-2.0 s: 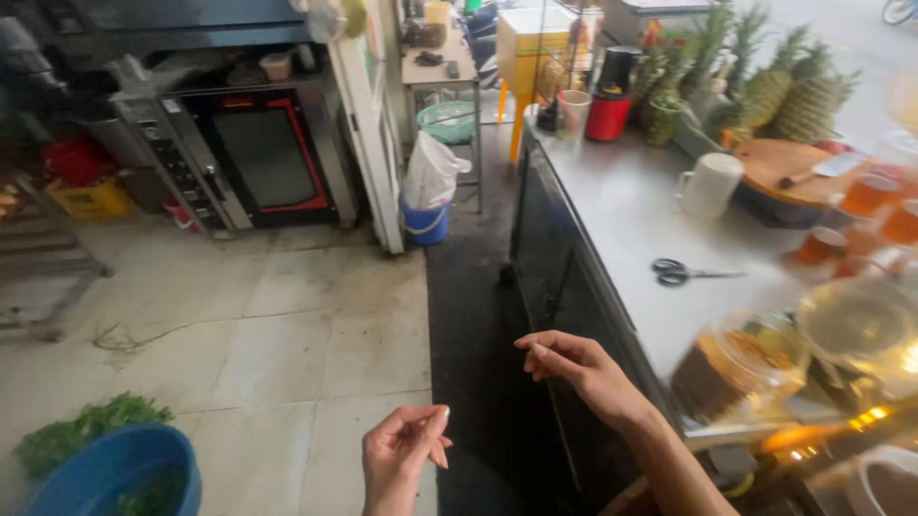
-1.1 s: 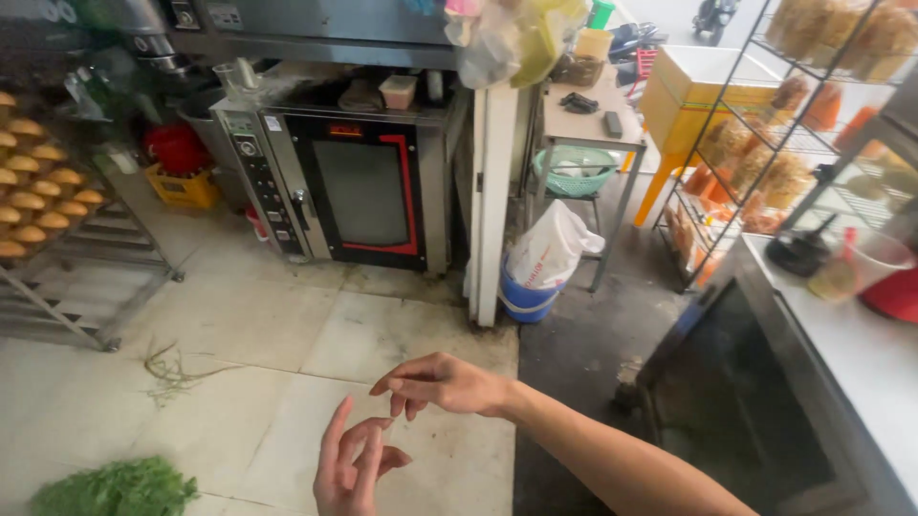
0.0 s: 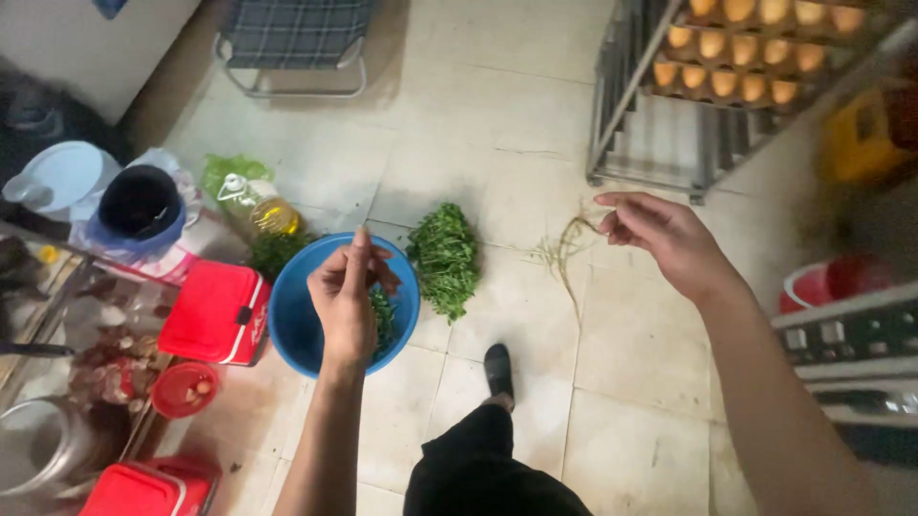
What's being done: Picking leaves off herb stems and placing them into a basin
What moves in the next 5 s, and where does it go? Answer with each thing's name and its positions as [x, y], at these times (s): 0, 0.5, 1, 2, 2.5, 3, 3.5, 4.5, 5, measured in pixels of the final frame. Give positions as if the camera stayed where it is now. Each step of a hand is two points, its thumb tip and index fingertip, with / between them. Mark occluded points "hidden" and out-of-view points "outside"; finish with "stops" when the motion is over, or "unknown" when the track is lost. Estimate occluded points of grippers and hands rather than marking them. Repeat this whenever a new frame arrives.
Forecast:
left hand: [363, 237]/[385, 252] [401, 70]/[409, 80] outside [382, 135]/[371, 139] [424, 198]/[422, 201] [432, 267]/[435, 272] [447, 260]/[449, 265] [460, 267]/[466, 271] [463, 267]/[469, 270]
right hand: [616, 206]/[600, 199] outside/[481, 8] outside [258, 118]/[266, 131] [381, 225]/[385, 230] [438, 271]/[445, 276] [441, 269]/[444, 275] [452, 263]/[455, 265] [454, 257]/[457, 264]

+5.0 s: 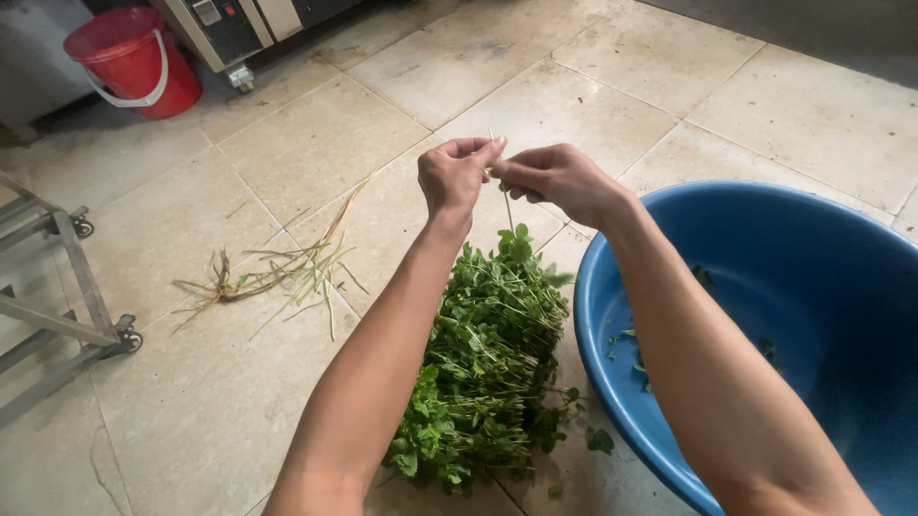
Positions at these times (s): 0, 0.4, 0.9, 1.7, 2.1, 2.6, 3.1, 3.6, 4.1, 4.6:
mint sprig: [506, 198] [526, 217] [478, 184] [465, 144] [492, 161] [462, 137] [369, 137] hidden hidden hidden
long leafy mint sprig: hidden hidden hidden hidden hidden hidden hidden hidden [504, 307] [497, 284]
handful of mint leaves: hidden hidden hidden [587, 156] [541, 177] [523, 182] [535, 179] hidden hidden hidden
left hand: [499, 144]/[487, 145] [495, 138]/[487, 144] [427, 124]/[422, 130] [412, 111]/[416, 115] [459, 120]/[460, 125] [430, 112]/[435, 118] [359, 126]/[363, 119] [476, 336]/[489, 347] [490, 324]/[491, 325] [513, 287]/[488, 266]
right hand: [505, 167]/[504, 173] [515, 164]/[509, 178] [545, 184]/[525, 179] [589, 131]/[572, 147] [515, 177]/[512, 184] [510, 158]/[503, 168] [529, 154]/[520, 167] [536, 163]/[529, 172] [571, 277]/[568, 284] [540, 274]/[530, 279]

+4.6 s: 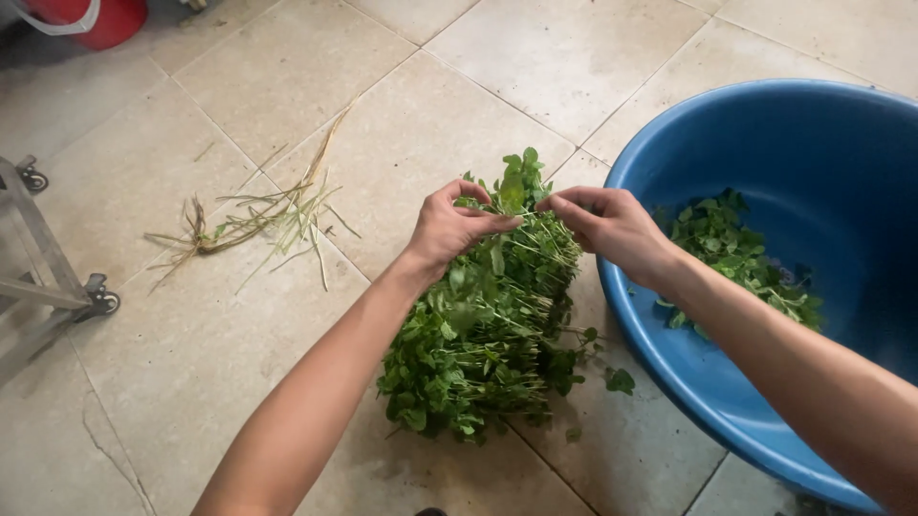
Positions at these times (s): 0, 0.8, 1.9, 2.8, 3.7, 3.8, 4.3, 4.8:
long leafy mint sprig: [502, 218] [548, 272] [554, 278] [520, 259] [546, 258] [545, 258] [537, 229] [543, 237]
handful of mint leaves: hidden [561, 215] [560, 215] [561, 226] [564, 215] [565, 215] [578, 199] [565, 213]
left hand: [521, 221]/[490, 198] [520, 184]/[519, 183] [516, 188]/[510, 184] [499, 160]/[488, 166] [523, 181]/[514, 179] stops
right hand: [554, 204]/[541, 210] [537, 219]/[530, 224] [531, 224]/[527, 215] [528, 229]/[514, 242] [529, 218]/[523, 225] [531, 216]/[525, 225] [556, 199]/[544, 200] [531, 215]/[533, 218]

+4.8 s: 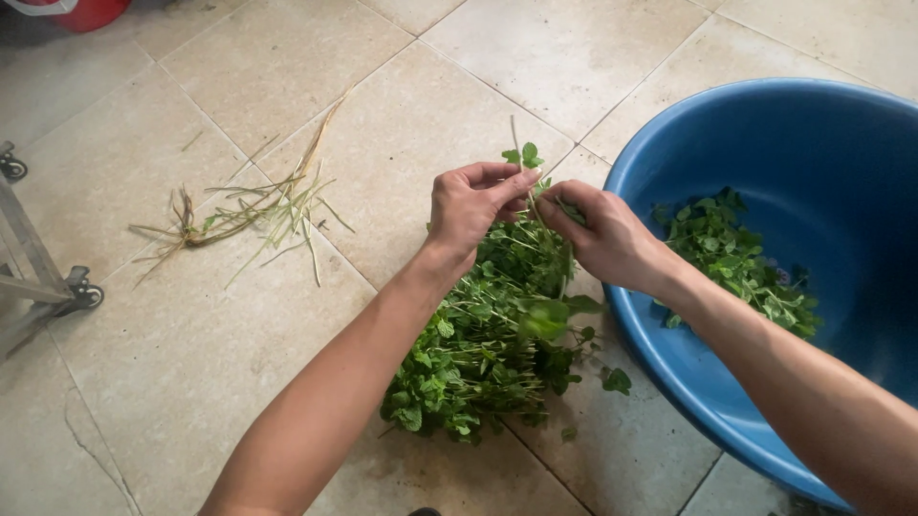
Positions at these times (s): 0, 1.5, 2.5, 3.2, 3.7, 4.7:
long leafy mint sprig: [548, 236] [544, 201] [536, 204] [503, 187] [498, 161] [324, 160]
handful of mint leaves: [571, 212] [590, 215] [573, 216] [584, 216] [602, 196] [604, 211]
left hand: [533, 174]/[519, 173] [534, 176]/[522, 164] [532, 177]/[520, 177] [485, 155]/[477, 160] [483, 141]/[478, 143] [336, 151]/[341, 155]
right hand: [536, 214]/[538, 217] [584, 236]/[552, 205] [544, 221]/[536, 219] [560, 217]/[539, 197] [571, 199]/[567, 204] [599, 168]/[589, 180]

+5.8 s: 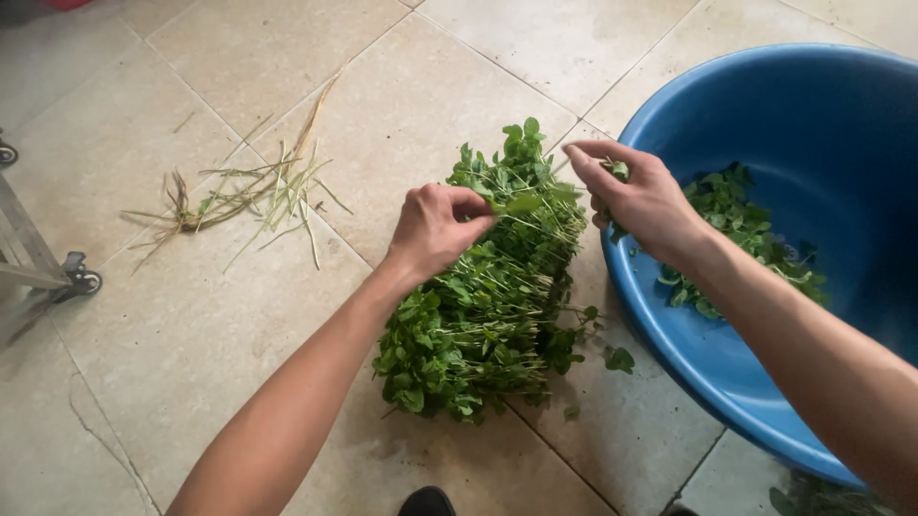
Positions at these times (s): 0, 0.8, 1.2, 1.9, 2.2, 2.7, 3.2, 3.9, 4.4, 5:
leafy mint sprig: [516, 209] [519, 224] [516, 230] [529, 202] [530, 218] [526, 215] [518, 210] [520, 208] [507, 176] [519, 164]
handful of mint leaves: [614, 183] [580, 210] [571, 219] [575, 204] [580, 209] [575, 207] [715, 245] [715, 245] hidden hidden
left hand: [488, 222]/[495, 215] [547, 176]/[548, 179] [506, 145]/[508, 155] [533, 170]/[520, 162] [536, 176]/[525, 162] [527, 176]/[517, 171] [509, 166]/[502, 160] [513, 162]/[504, 158] [486, 135]/[471, 146] [517, 140]/[498, 153]
right hand: [569, 154]/[566, 163] [547, 212]/[544, 223] [532, 215]/[520, 206] [546, 215]/[535, 208] [545, 184]/[547, 218] [535, 218]/[528, 209] [679, 173]/[697, 150] [679, 178]/[696, 161] [569, 231]/[560, 240] [547, 196]/[539, 188]

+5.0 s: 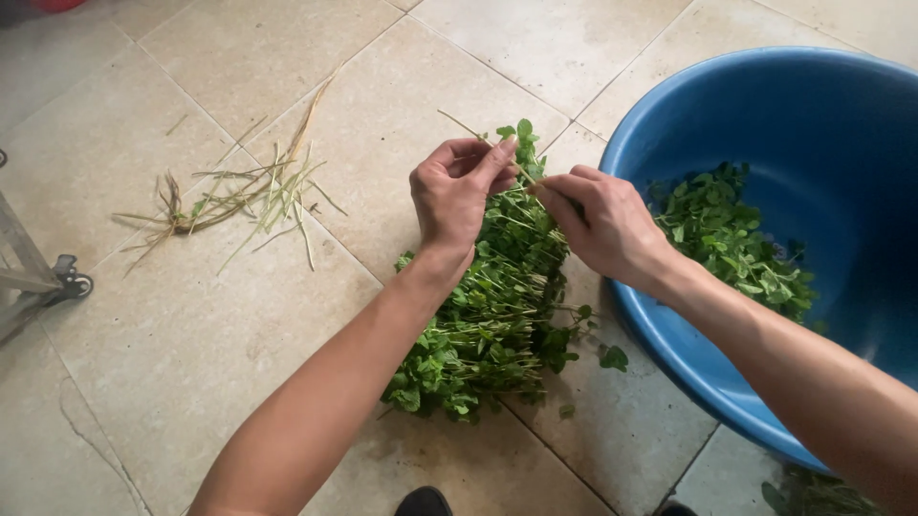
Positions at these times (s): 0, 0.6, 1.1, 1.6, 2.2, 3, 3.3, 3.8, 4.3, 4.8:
thin mint sprig: hidden hidden hidden [505, 227] [526, 227] [520, 214] [524, 206] [525, 202] [520, 193] [523, 182]
small clump of mint leaves: hidden [616, 205] [623, 199] [607, 202] [587, 206] hidden hidden hidden [557, 211] [577, 197]
left hand: [512, 138]/[493, 151] [296, 128]/[275, 133] [516, 224]/[522, 227] [506, 222]/[509, 217] [535, 236]/[537, 222] [521, 193]/[511, 189] [524, 185]/[514, 183] [527, 178]/[513, 178] [525, 178]/[509, 179] [523, 159]/[507, 163]
right hand: [542, 194]/[534, 186] [613, 164]/[608, 186] [603, 161]/[590, 174] [586, 186]/[579, 200] [546, 212]/[552, 217] [526, 230]/[516, 236] [537, 220]/[527, 227] [539, 217]/[537, 220] [527, 219]/[525, 222] [542, 192]/[537, 205]

